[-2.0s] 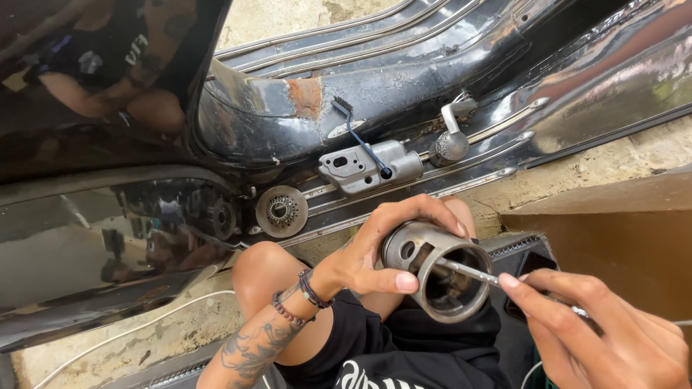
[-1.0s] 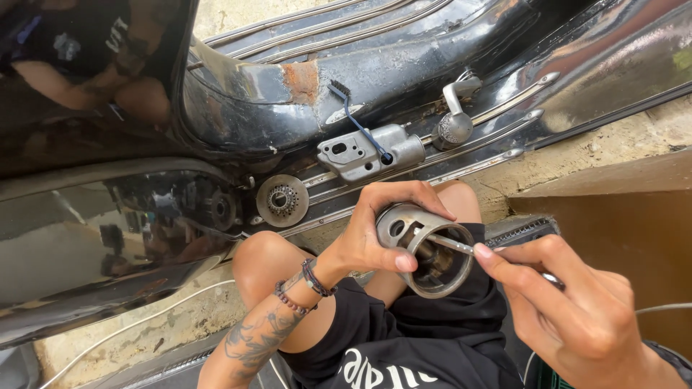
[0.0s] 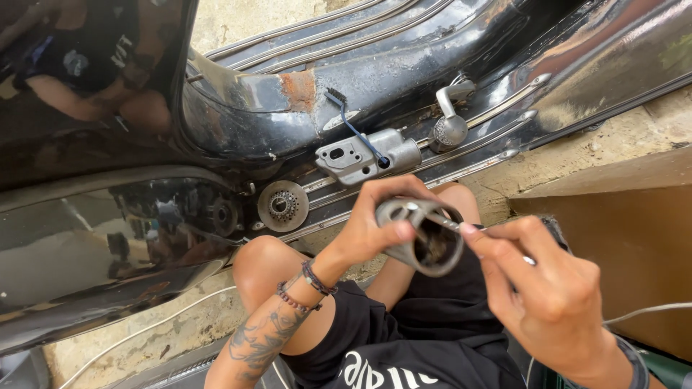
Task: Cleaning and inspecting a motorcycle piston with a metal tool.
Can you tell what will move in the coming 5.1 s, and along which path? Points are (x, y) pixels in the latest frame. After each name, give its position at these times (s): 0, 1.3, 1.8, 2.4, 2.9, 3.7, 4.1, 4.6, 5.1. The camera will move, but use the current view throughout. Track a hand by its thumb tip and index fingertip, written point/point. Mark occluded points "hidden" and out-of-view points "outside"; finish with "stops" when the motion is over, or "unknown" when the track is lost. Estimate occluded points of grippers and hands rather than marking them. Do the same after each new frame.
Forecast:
metal motorcycle piston: (423, 236) (408, 222) (394, 218) (404, 225) (333, 156) (355, 152) (374, 148) (379, 151) (383, 157)
thin pointed metal rod tool: (478, 234) (499, 247) (530, 248) (521, 256) (386, 127) (335, 114) stops
left hand: (410, 229)/(438, 206) (418, 249)/(421, 179) (423, 261)/(393, 179) (435, 258)/(412, 187) (298, 142)/(340, 130) (330, 144)/(336, 116) (358, 155)/(355, 115) (366, 165)/(359, 116) (371, 178)/(363, 124)
right hand: (485, 240)/(466, 231) (512, 260)/(501, 248) (541, 265)/(544, 235) (541, 271)/(509, 246) (392, 149)/(409, 152) (393, 125)/(393, 107) (383, 174)/(390, 126) (388, 179)/(396, 133) (389, 186)/(404, 143)

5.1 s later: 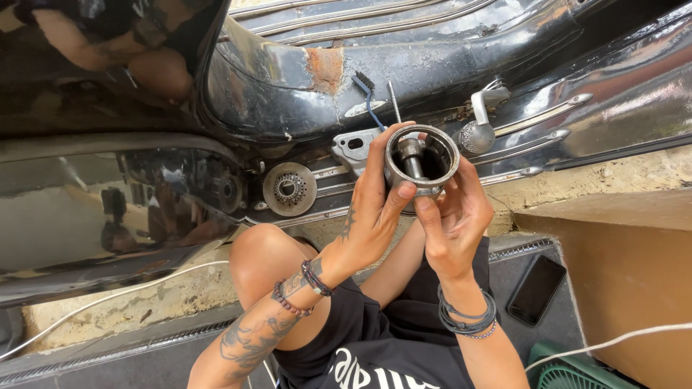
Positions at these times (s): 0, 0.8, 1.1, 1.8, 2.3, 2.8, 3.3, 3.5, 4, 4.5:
metal motorcycle piston: (421, 161) (451, 228) (442, 222) (441, 232) (399, 211) (404, 205) (398, 206) (403, 213) (400, 206) (391, 205)
left hand: (411, 185)/(405, 122) (448, 286)/(440, 175) (443, 277)/(423, 157) (392, 222)/(431, 158) (394, 198)/(405, 158) (408, 223)/(399, 169) (397, 237)/(388, 167) (403, 259)/(396, 172) (385, 203)/(401, 163) (374, 186)/(397, 163)
right hand: (420, 192)/(441, 148) (460, 279)/(482, 189) (463, 287)/(484, 187) (505, 248)/(453, 180) (426, 210)/(436, 170) (409, 233)/(425, 188) (398, 235)/(419, 195) (398, 250)/(429, 190) (408, 255)/(434, 185) (407, 248)/(428, 182)

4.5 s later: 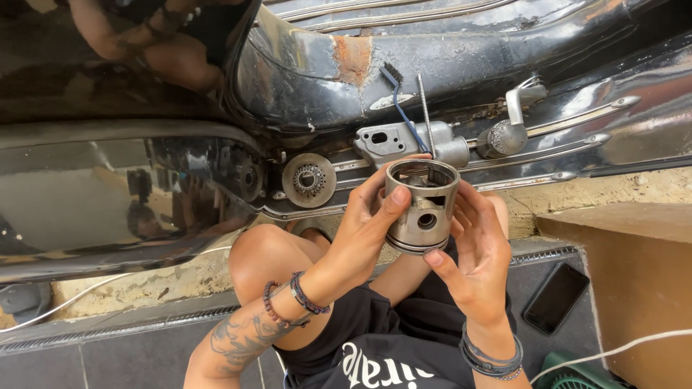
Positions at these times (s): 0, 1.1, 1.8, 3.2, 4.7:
metal motorcycle piston: (419, 206) (431, 209) (444, 212) (462, 217) (396, 146)
thin pointed metal rod tool: (426, 113) (426, 113) (426, 113) (426, 113) (474, 107)
left hand: (406, 188)/(428, 163) (416, 216)/(422, 185) (417, 234)/(433, 171) (435, 253)/(442, 167) (446, 174)/(407, 126)
right hand: (433, 252)/(458, 184) (425, 260)/(482, 193) (438, 258)/(476, 173) (473, 259)/(494, 179) (465, 105)/(456, 106)

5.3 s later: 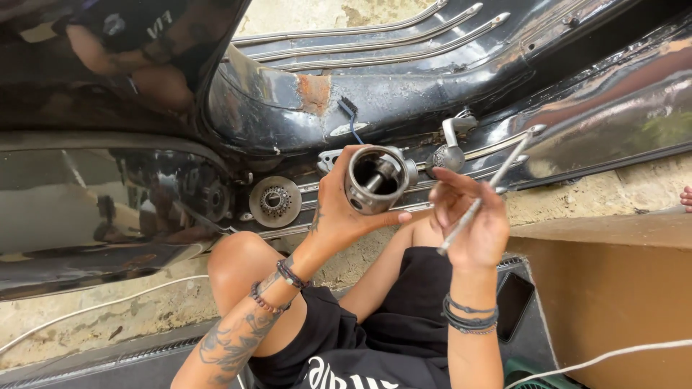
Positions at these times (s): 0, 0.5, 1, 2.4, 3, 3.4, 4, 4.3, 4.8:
metal motorcycle piston: (376, 179) (403, 239) (394, 254) (392, 286) (395, 289) (397, 286) (388, 248) (404, 339) (422, 386)
thin pointed metal rod tool: (486, 192) (540, 297) (484, 325) (437, 325) (451, 327) (440, 330) (577, 319) (529, 349) outside
left hand: (412, 219)/(376, 152) (416, 233)/(412, 202) (399, 251)/(413, 219) (389, 274)/(421, 269) (392, 273)/(423, 268) (387, 277)/(423, 260) (361, 244)/(424, 194) (382, 360)/(434, 311) outside/(445, 365)
right hand: (488, 181)/(436, 171) (492, 275)/(493, 245) (446, 307)/(428, 288) (439, 327)/(430, 339) (435, 321)/(432, 328) (414, 314)/(412, 312) (601, 336)/(601, 304) (542, 352)/(503, 337) outside/(451, 376)

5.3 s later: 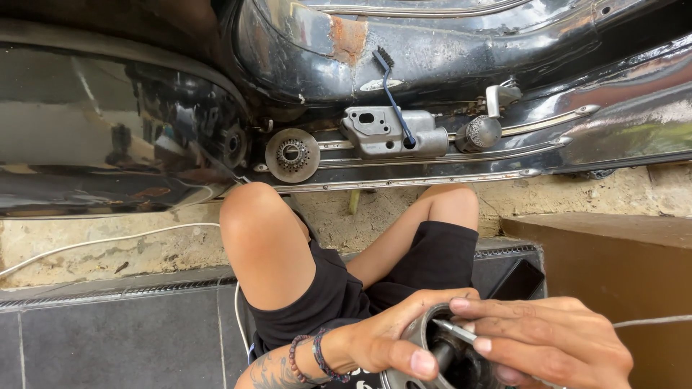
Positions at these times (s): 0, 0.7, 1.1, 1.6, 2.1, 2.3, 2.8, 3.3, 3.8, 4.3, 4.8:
metal motorcycle piston: (441, 351) (451, 339) (454, 337) (450, 331) (448, 328) (448, 327) (446, 321) (449, 325) (448, 315) stops
thin pointed metal rod tool: (512, 363) (520, 349) (523, 347) (518, 343) (521, 337) (513, 338) (512, 333) (528, 337) (511, 335) (506, 327) (512, 326)
left hand: (432, 366)/(473, 333) (437, 343)/(464, 325) (441, 340)/(463, 324) (440, 332)/(456, 316) (437, 330)/(460, 316) (438, 333)/(463, 316) (439, 318)/(456, 310) (449, 336)/(455, 308) (442, 320)/(450, 302) (442, 313)/(453, 301) (445, 311)/(453, 301)
right hand: (495, 375)/(475, 343) (503, 361)/(481, 330) (506, 346)/(484, 323) (489, 338)/(473, 320) (495, 331)/(475, 316) (483, 335)/(469, 320) (487, 337)/(473, 313) (480, 314)/(478, 324) (473, 330)/(466, 314) (482, 329)/(468, 309) (494, 333)/(474, 309)

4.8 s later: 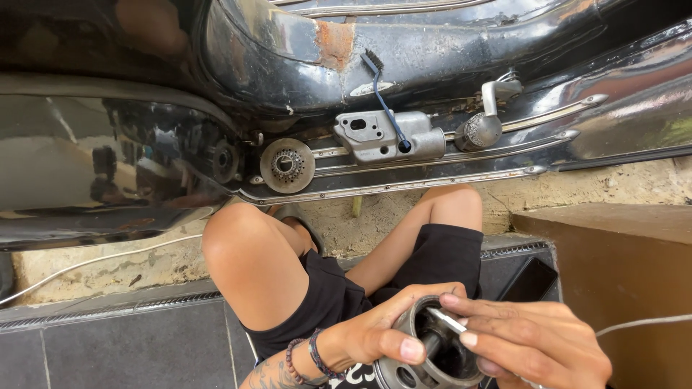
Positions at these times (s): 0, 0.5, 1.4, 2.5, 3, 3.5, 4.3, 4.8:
metal motorcycle piston: (435, 345) (434, 351) (446, 356) (448, 356) (452, 356) (438, 347) (452, 363) (453, 363)
thin pointed metal rod tool: (502, 358) (527, 358) (512, 373) (507, 372) (513, 373) (509, 364) (546, 372) (544, 371)
left hand: (424, 350)/(441, 328) (425, 353)/(452, 335) outside/(452, 329) outside/(453, 328) outside/(453, 322) (446, 381)/(451, 326) (418, 377)/(486, 311) (406, 338)/(479, 316)
right hand: (483, 366)/(463, 337) (516, 362)/(488, 338) (494, 382)/(474, 347) (490, 379)/(470, 349) (494, 373)/(475, 340) (487, 373)/(476, 341) (523, 363)/(502, 342) (528, 357)/(492, 342)

